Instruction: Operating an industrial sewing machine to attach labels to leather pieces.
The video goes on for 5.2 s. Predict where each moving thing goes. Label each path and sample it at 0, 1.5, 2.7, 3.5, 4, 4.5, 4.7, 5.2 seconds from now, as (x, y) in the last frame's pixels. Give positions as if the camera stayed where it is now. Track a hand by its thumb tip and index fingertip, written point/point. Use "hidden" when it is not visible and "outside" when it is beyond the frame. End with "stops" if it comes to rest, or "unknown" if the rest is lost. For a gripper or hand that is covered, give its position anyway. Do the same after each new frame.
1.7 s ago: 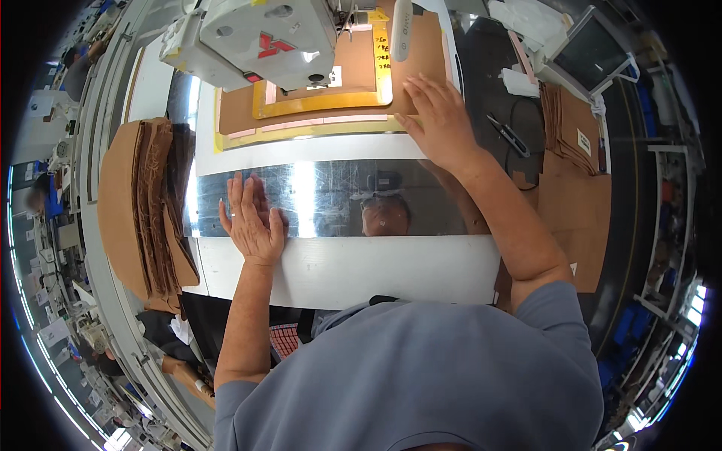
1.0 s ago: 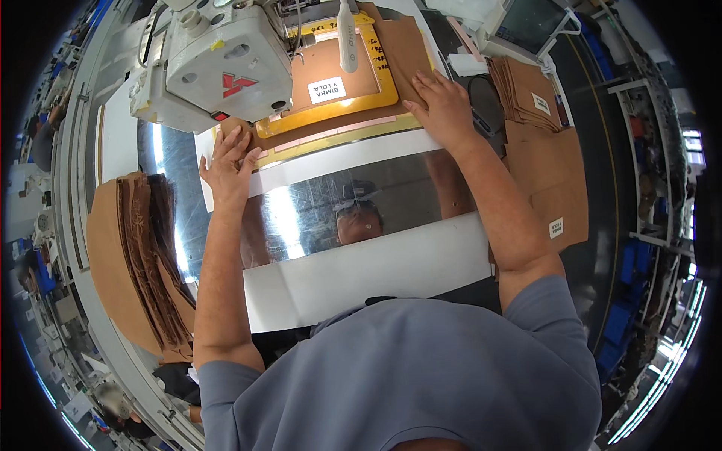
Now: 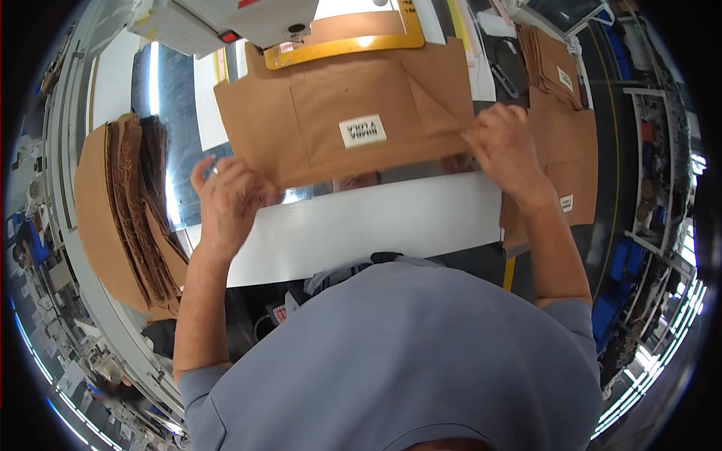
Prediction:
brown panel with labeled pocket: (352, 96) (324, 165) (318, 162) (326, 162) (340, 171) (291, 137) (323, 238) (304, 204)
left hand: (265, 191)/(259, 188) (323, 205)/(299, 166) (316, 204)/(297, 171) (270, 159)/(217, 128) (267, 167)/(257, 153) (160, 203)/(146, 193) (219, 257)/(220, 274) (255, 258)/(258, 252)
right hand: (468, 135)/(476, 136) (379, 183)/(373, 141) (333, 189)/(318, 163) (406, 128)/(421, 91) (409, 116)/(416, 105) (428, 110)/(439, 98) (421, 200)/(423, 195) (408, 205)/(404, 201)

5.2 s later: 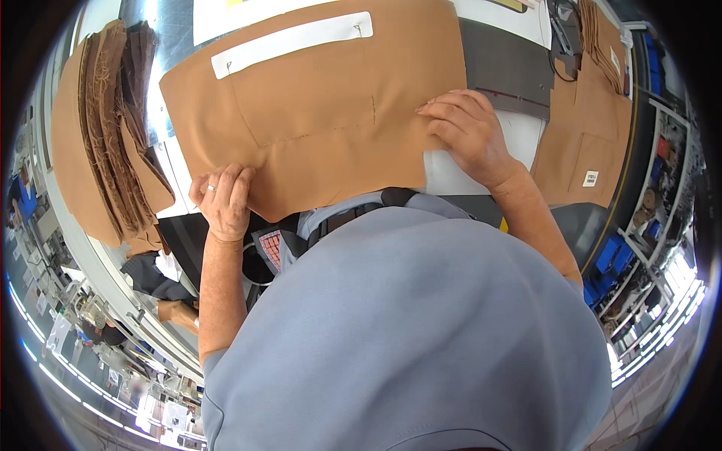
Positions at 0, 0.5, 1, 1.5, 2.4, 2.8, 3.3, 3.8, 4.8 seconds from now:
brown panel with labeled pocket: (316, 107) (311, 110) (314, 108) (314, 106) (315, 90) (305, 96) (302, 90) (168, 121) (201, 81)
left hand: (244, 177)/(249, 170) (226, 188)/(239, 172) (291, 139)/(288, 134) (308, 149)/(301, 140) (287, 141)/(271, 119) (237, 95)/(184, 87) (209, 93)/(200, 103) (87, 118)/(65, 128) (317, 72)/(289, 37)
right hand: (439, 132)/(435, 126) (467, 134)/(452, 122) (390, 69)/(387, 38) (379, 74)/(373, 26) (372, 78)/(368, 29) (366, 77)/(363, 28) (353, 83)/(353, 31) (382, 62)/(384, 29) (414, 61)/(397, 39)

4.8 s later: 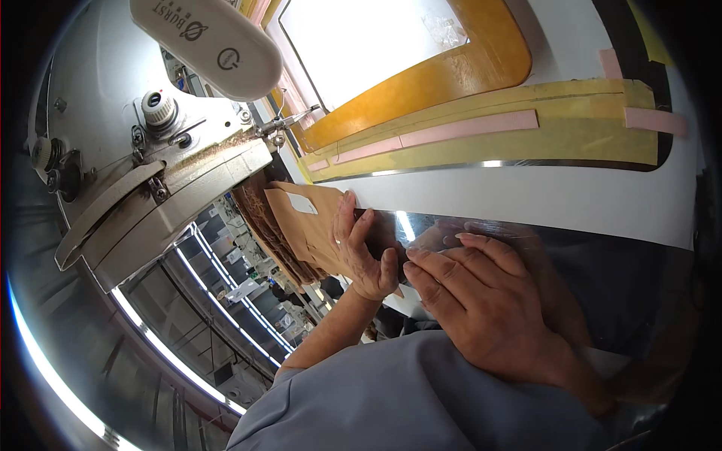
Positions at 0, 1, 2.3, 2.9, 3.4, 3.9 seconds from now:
left hand: (391, 251)/(366, 210) (410, 226)/(383, 189) (404, 225)/(375, 186) stops
right hand: (426, 296)/(414, 267) (317, 128)/(301, 105) (313, 107)/(313, 104) (315, 124)/(320, 127) (307, 107)/(313, 104) (331, 102)/(323, 95)

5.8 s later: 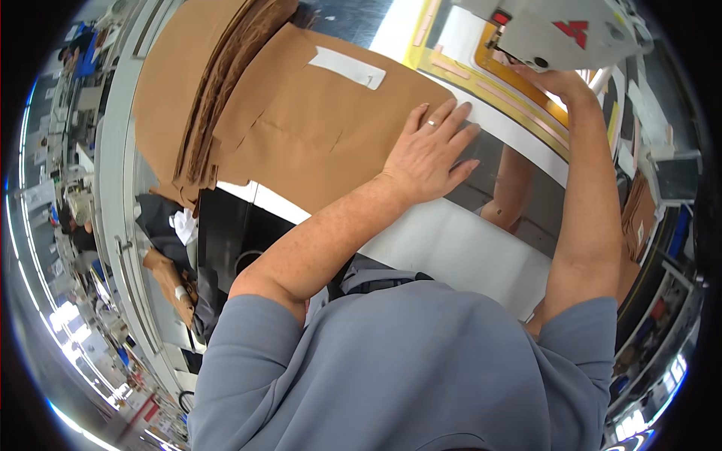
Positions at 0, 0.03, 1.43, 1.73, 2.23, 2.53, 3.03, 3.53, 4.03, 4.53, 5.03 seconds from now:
brown panel with labeled pocket: (322, 116) (322, 116) (337, 126) (336, 121) (408, 147) (385, 138) (387, 145) stops
left hand: (471, 163)/(472, 128) (472, 163)/(474, 128) (265, 108)/(257, 98) (227, 91)/(226, 87) (330, 119)/(326, 104) (273, 99)/(269, 87) (359, 140)/(358, 103) (331, 143)/(323, 100) (299, 116)/(292, 86) (340, 158)/(343, 149) (333, 154)/(335, 150)
right hand: (508, 66)/(506, 54) (511, 67)/(507, 54) (449, 208)/(451, 178) (429, 201)/(427, 161) (499, 218)/(508, 197) (473, 204)/(486, 170) (455, 184)/(467, 146) (443, 160)/(455, 121) (447, 157)/(455, 117) stops

